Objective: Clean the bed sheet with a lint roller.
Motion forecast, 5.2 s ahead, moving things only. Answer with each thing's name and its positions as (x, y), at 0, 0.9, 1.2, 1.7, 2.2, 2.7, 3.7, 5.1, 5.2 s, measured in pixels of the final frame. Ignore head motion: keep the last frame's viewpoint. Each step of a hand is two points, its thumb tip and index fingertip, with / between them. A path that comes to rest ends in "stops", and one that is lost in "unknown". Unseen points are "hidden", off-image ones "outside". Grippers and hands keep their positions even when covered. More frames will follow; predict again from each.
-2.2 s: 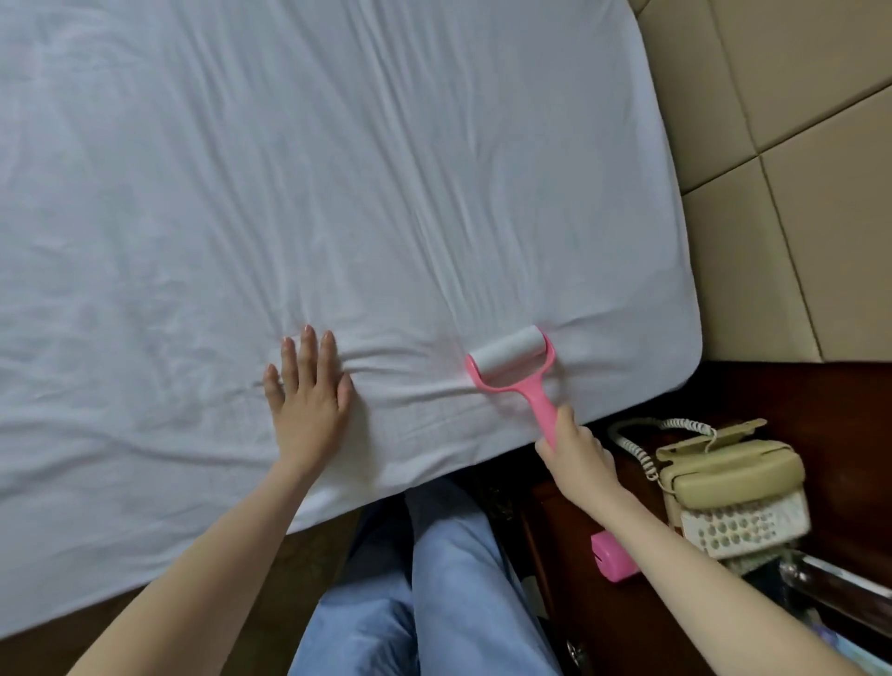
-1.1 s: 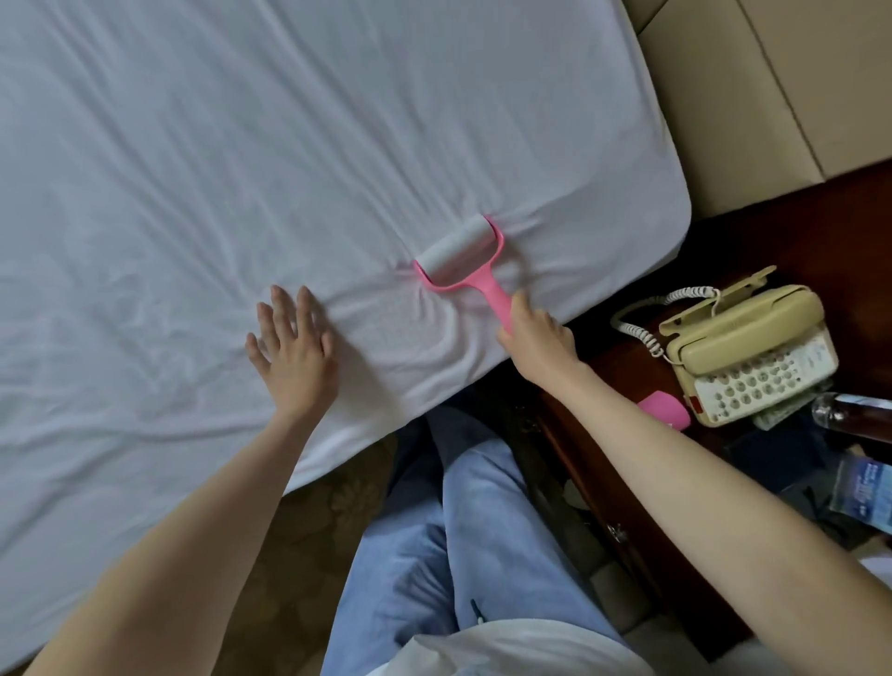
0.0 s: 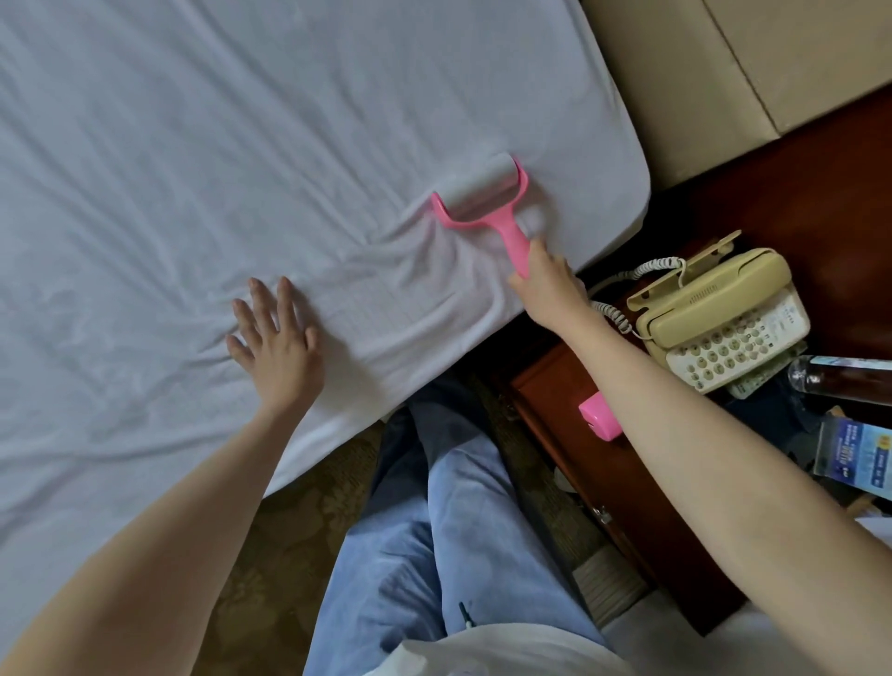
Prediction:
pink lint roller: (488, 210) (466, 173) (482, 204) (428, 129) (425, 124) (385, 70) outside outside outside
left hand: (304, 328)/(279, 281) (309, 308)/(282, 265) (310, 298)/(283, 253) (294, 253)/(266, 213) (282, 247)/(251, 210) (274, 257)/(247, 219) (152, 111)/(119, 66) (120, 22)/outside (120, 22)/outside
right hand: (518, 275)/(533, 259) (498, 233)/(515, 211) (514, 264)/(536, 239) (468, 187)/(486, 166) (461, 185)/(482, 162) (418, 134)/(441, 117) (359, 27)/(380, 20) (375, 51)/(390, 35) (360, 32)/(374, 18)

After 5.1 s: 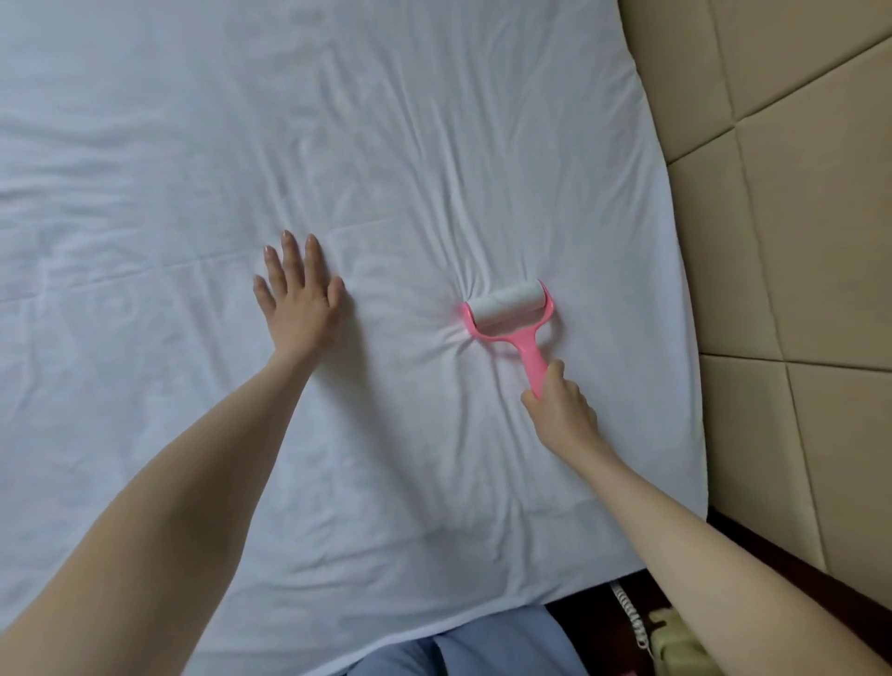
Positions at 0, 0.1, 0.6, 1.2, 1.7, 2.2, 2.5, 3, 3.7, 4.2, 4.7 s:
pink lint roller: (514, 329) (507, 311) (438, 66) (424, 13) outside outside (418, 13) outside outside outside outside
left hand: (332, 280)/(305, 240) (331, 279)/(307, 238) (279, 173)/(268, 132) (296, 169)/(276, 127) (296, 173)/(278, 130) (297, 178)/(278, 133) stops
right hand: (532, 390)/(551, 386) (526, 370)/(543, 367) (450, 130)/(471, 122) (437, 88)/(456, 85) (431, 58)/(456, 50) outside (437, 88)/(456, 82) outside (455, 68)/(475, 62) outside (485, 55)/(505, 47)

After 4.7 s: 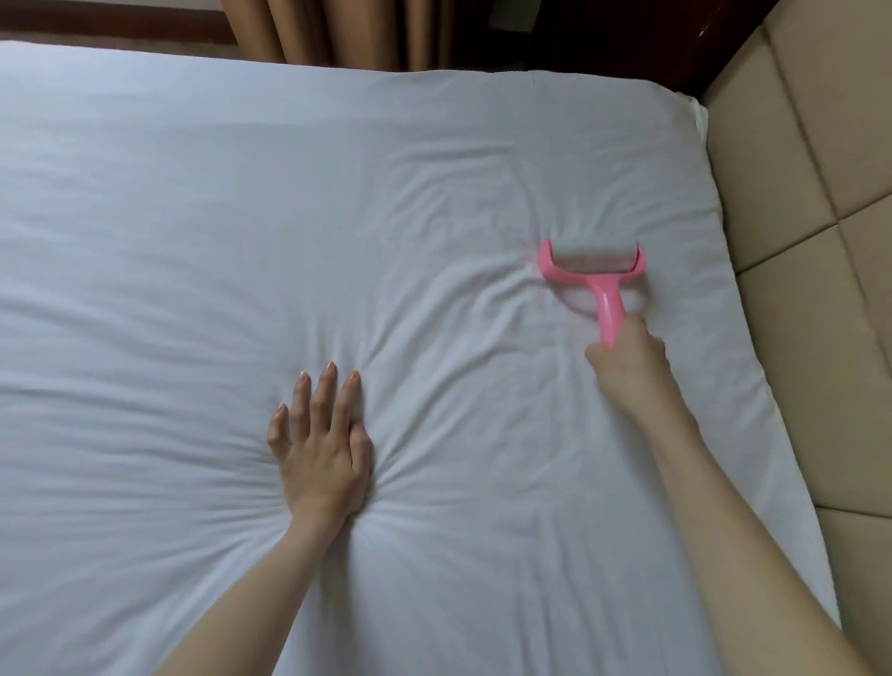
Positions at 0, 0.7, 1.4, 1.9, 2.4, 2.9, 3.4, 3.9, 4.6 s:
pink lint roller: (596, 277) (558, 131) (608, 448) (567, 284) (604, 488) outside (595, 520) outside outside
left hand: (351, 427)/(347, 376) (350, 428)/(348, 376) (357, 515)/(351, 454) (363, 566)/(353, 502) (365, 569)/(355, 502) outside outside outside outside
right hand: (596, 347)/(619, 341) (569, 189)/(579, 175) (618, 538)/(645, 534) (578, 349)/(596, 334) (622, 584)/(644, 568) outside (615, 613)/(638, 576) outside outside

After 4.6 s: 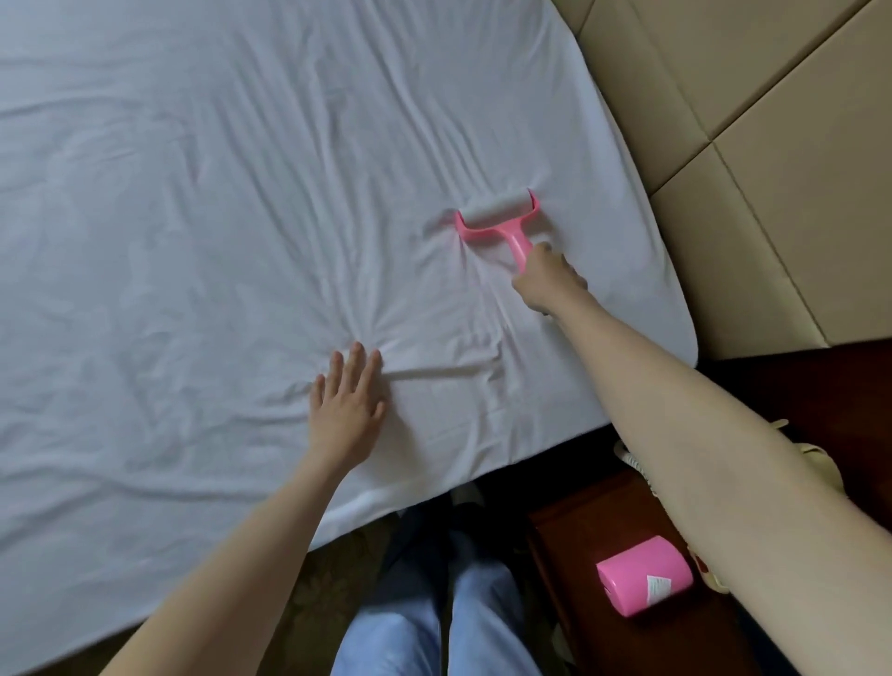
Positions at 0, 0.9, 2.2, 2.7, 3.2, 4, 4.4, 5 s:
pink lint roller: (503, 226) (541, 328) (633, 452) (626, 314) (650, 413) (610, 315) (564, 217) (580, 277)
left hand: (379, 396)/(371, 347) (397, 455)/(386, 400) (421, 458)/(407, 407) (448, 435)/(433, 383) (453, 432)/(439, 383) (395, 322)/(396, 279) (393, 296)/(396, 253) (397, 293)/(396, 252)
right hand: (531, 276)/(542, 260) (571, 381)/(584, 367) (667, 524)/(680, 511) (652, 372)/(661, 360) (679, 476)/(698, 454) (641, 373)/(657, 360) (596, 265)/(608, 259) (606, 330)/(625, 318)

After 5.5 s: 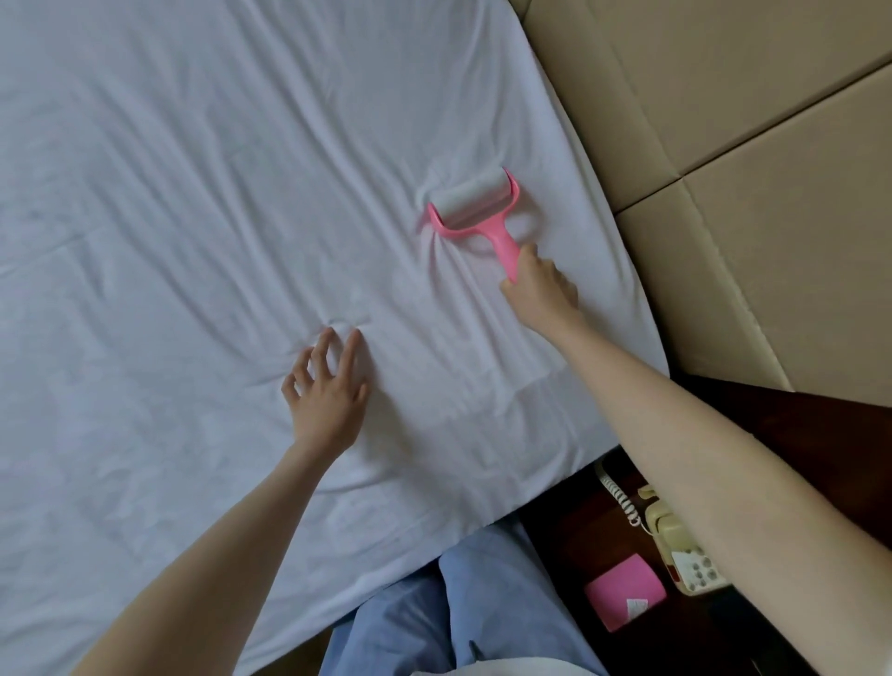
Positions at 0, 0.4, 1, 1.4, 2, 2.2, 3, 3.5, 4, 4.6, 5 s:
pink lint roller: (482, 220) (571, 382) (486, 225) (534, 319) (437, 150) (373, 42) (398, 102) outside outside outside outside
left hand: (360, 383)/(350, 332) (374, 385)/(352, 338) (372, 389)/(357, 341) (374, 392)/(358, 349) (308, 296)/(287, 262) (259, 230)/(230, 191) (237, 186)/(195, 150) (168, 88)/(131, 64) (175, 85)/(133, 62) (180, 92)/(136, 65) (185, 98)/(138, 68)
right hand: (508, 279)/(526, 264) (596, 444)/(616, 424) (512, 286)/(531, 261) (560, 380)/(582, 359) (468, 206)/(487, 191) (407, 101)/(428, 83) (426, 164)/(446, 152) outside outside outside outside

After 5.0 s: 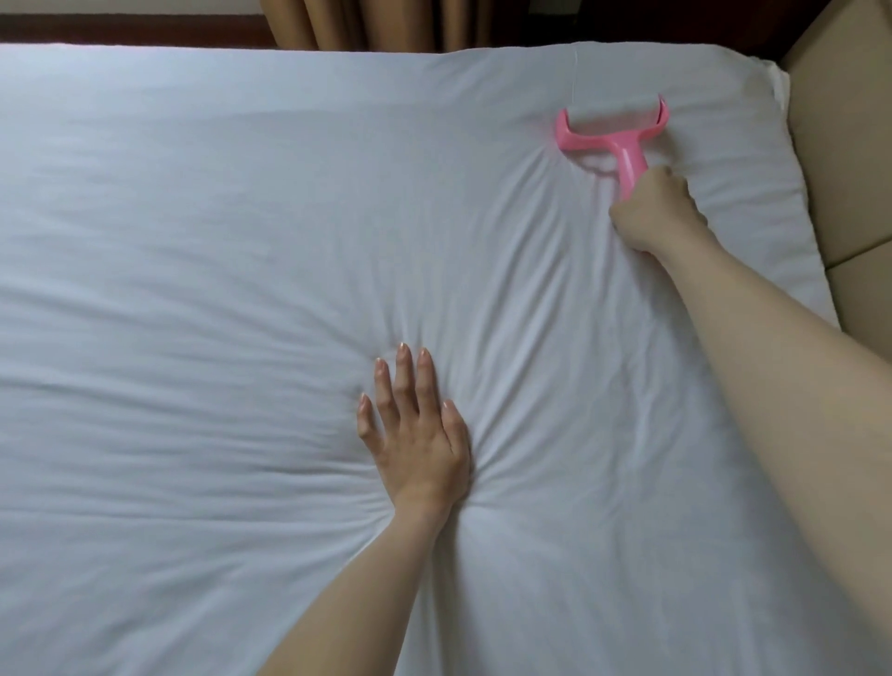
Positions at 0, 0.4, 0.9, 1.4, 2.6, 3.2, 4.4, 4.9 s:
pink lint roller: (617, 138) (638, 258) (730, 259) (714, 133) (729, 250) (700, 174) outside outside
left hand: (439, 406)/(414, 354) (439, 403)/(415, 354) (439, 404)/(413, 355) (440, 404)/(412, 354) (438, 404)/(414, 354) (440, 403)/(413, 353) outside outside
right hand: (629, 201)/(655, 180) (638, 334)/(662, 329) (720, 310)/(730, 333) (707, 182)/(708, 193) (733, 311)/(745, 325) (703, 224)/(716, 232) outside outside

